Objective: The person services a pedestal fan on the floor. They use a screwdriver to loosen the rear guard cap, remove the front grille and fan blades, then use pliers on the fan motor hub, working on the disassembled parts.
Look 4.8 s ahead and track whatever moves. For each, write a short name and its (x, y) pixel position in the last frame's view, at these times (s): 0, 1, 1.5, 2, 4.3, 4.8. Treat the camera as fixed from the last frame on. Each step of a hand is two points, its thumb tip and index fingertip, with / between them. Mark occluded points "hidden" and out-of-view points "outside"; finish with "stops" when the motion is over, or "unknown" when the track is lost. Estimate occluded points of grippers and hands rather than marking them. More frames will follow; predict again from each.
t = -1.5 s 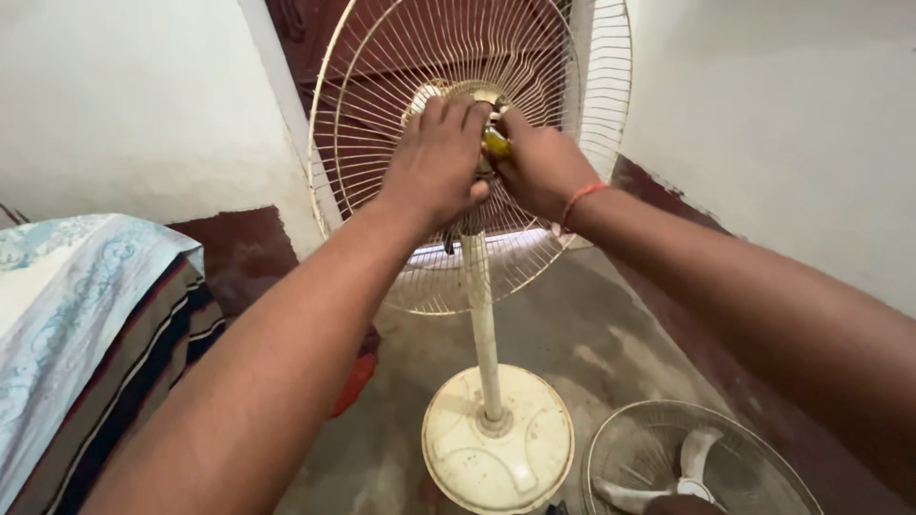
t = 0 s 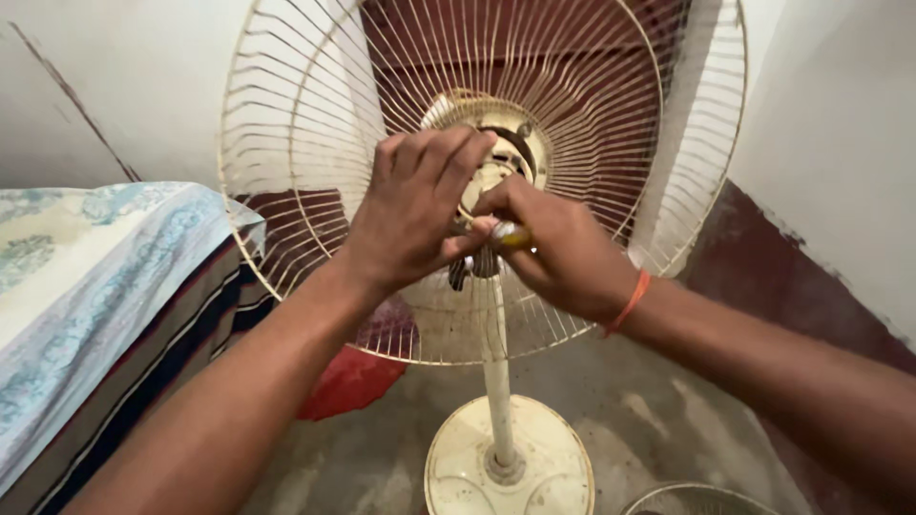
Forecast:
yellow-handled screwdriver: (510, 233) (536, 176) (542, 165) (526, 149) hidden outside
cream pedestal fan with rear wire guard: (487, 179) (491, 192) (487, 189) (477, 179) hidden (504, 430)
left hand: (497, 227)/(487, 135) (542, 216)/(504, 149) (535, 225)/(496, 145) (513, 230)/(484, 142) unknown
right hand: (480, 231)/(490, 213) (513, 193)/(536, 150) (511, 181)/(536, 149) (498, 167)/(514, 142) unknown

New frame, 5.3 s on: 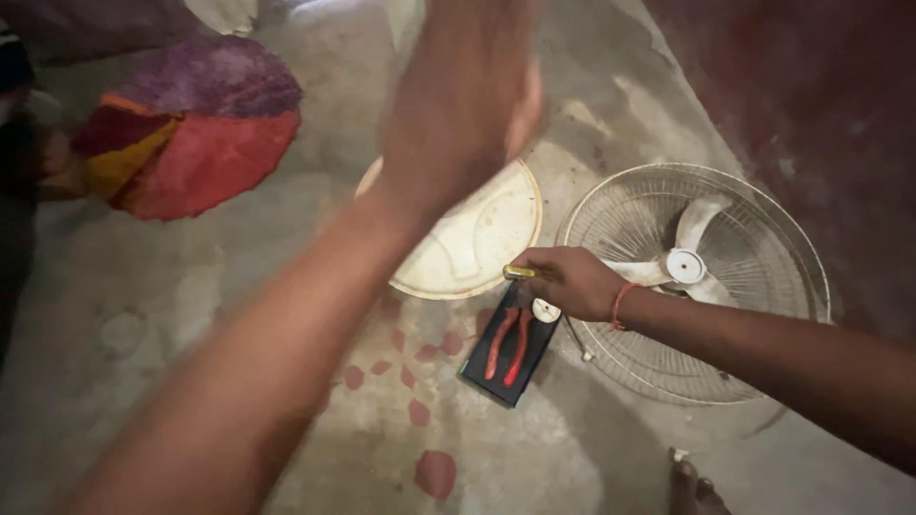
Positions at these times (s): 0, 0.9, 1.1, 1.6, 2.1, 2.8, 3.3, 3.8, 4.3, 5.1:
yellow-handled screwdriver: (527, 273) (547, 323) (537, 330) (529, 337) stops
red-handled pliers: (512, 329) (516, 325) (516, 327) (509, 327) (510, 326) (509, 303) (516, 172) (600, 23) hidden hidden
left hand: (517, 94)/outside (511, 335)/(505, 309) (509, 345)/(509, 327) (499, 356)/(495, 314) (515, 371)/(491, 322) (526, 322)/(521, 289) (530, 193)/(530, 183) (604, 62)/(609, 64) unknown
right hand: (529, 289)/(516, 275) (532, 318)/(529, 323) (529, 329)/(531, 338) (529, 346)/(556, 327) (532, 339)/(558, 321) (504, 289)/(515, 281) (519, 177)/(513, 139) (606, 65)/(603, 1) unknown

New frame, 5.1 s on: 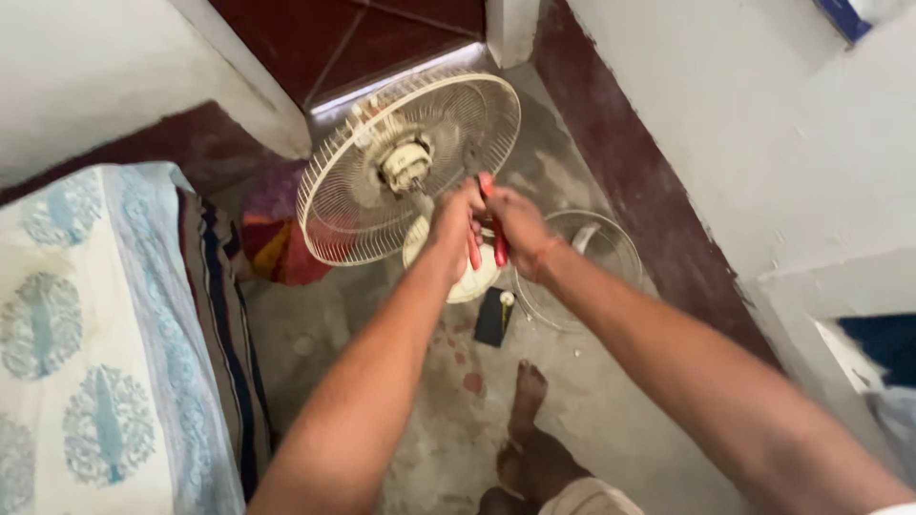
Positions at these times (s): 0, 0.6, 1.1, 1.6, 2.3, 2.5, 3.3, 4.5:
red-handled pliers: (482, 209) (488, 206) (494, 214) (491, 210) (478, 179) (470, 178) (463, 190) (463, 194)
left hand: (482, 196)/(488, 196) (493, 197)/(485, 199) (493, 207)/(497, 218) (483, 185)/(490, 198) (464, 162)/(476, 176) (453, 168)/(459, 178) (412, 43)/(412, 50) (418, 141)/(432, 128)
right hand: (478, 191)/(470, 187) (488, 211)/(472, 216) (478, 231)/(474, 222) (477, 227)/(478, 220) (471, 207)/(471, 203) (461, 208)/(462, 202) (454, 219)/(452, 212) (461, 221)/(449, 210)

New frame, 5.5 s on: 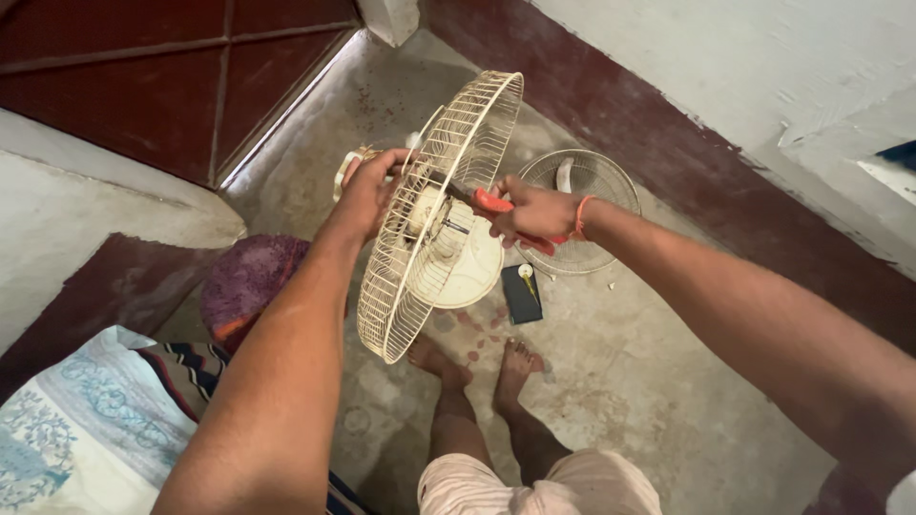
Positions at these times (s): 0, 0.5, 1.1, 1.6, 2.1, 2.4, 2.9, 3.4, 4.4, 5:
right hand: (497, 227)/(492, 208) (490, 235)/(494, 214) (484, 241)/(492, 192) (481, 242)/(490, 217) (485, 230)/(472, 215) (496, 214)/(465, 204) (510, 227)/(487, 225) (496, 253)/(509, 201) (490, 212)/(481, 224) (495, 228)/(479, 224)

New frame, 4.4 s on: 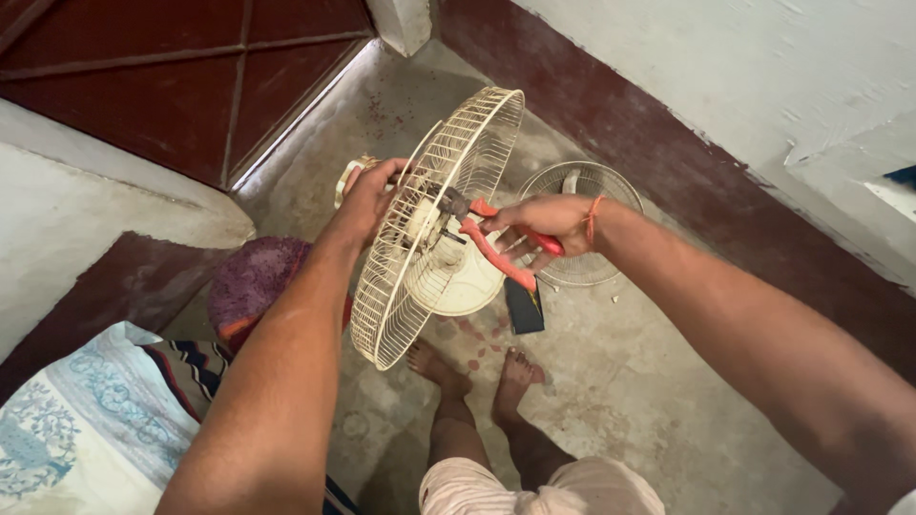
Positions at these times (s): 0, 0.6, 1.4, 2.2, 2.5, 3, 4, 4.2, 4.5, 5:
red-handled pliers: (487, 226) (487, 220) (483, 219) (482, 225) (485, 213) (512, 245) (493, 224) (491, 220) (487, 215) (507, 232)
left hand: (404, 171)/(413, 164) (405, 167)/(419, 162) (419, 169)/(426, 159) (421, 171)/(430, 158) (416, 163)/(429, 159) (424, 170)/(428, 155) (421, 178)/(429, 164) (421, 175)/(430, 160) (416, 165)/(418, 157) (421, 172)/(429, 160)
right hand: (489, 225)/(481, 236) (493, 241)/(479, 236) (471, 260)/(497, 209) (475, 231)/(470, 235) (483, 248)/(494, 214) (508, 244)/(499, 242) (514, 260)/(486, 247) (507, 254)/(483, 241) (487, 240)/(496, 206) (508, 258)/(500, 235)

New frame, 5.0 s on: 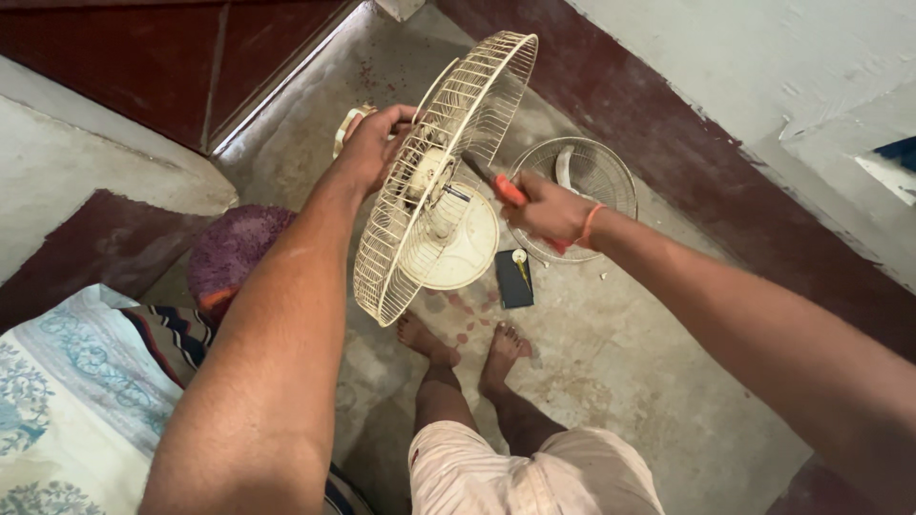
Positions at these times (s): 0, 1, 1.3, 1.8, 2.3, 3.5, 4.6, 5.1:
red-handled pliers: (508, 192) (497, 184) (497, 185) (499, 181) (499, 177) (494, 189) (491, 178) (499, 191)
left hand: (422, 126)/(430, 114) (415, 116)/(424, 106) (414, 112)/(423, 109) (418, 109)/(428, 105) (418, 120)/(428, 112) (420, 129)/(428, 120) (417, 129)/(429, 119) (413, 136)/(428, 123)
right hand: (509, 218)/(501, 196) (522, 207)/(480, 181) (531, 211)/(483, 178) (532, 205)/(486, 181) (517, 197)/(486, 183) (520, 211)/(487, 206) (514, 198)/(501, 175) (533, 226)/(501, 204)

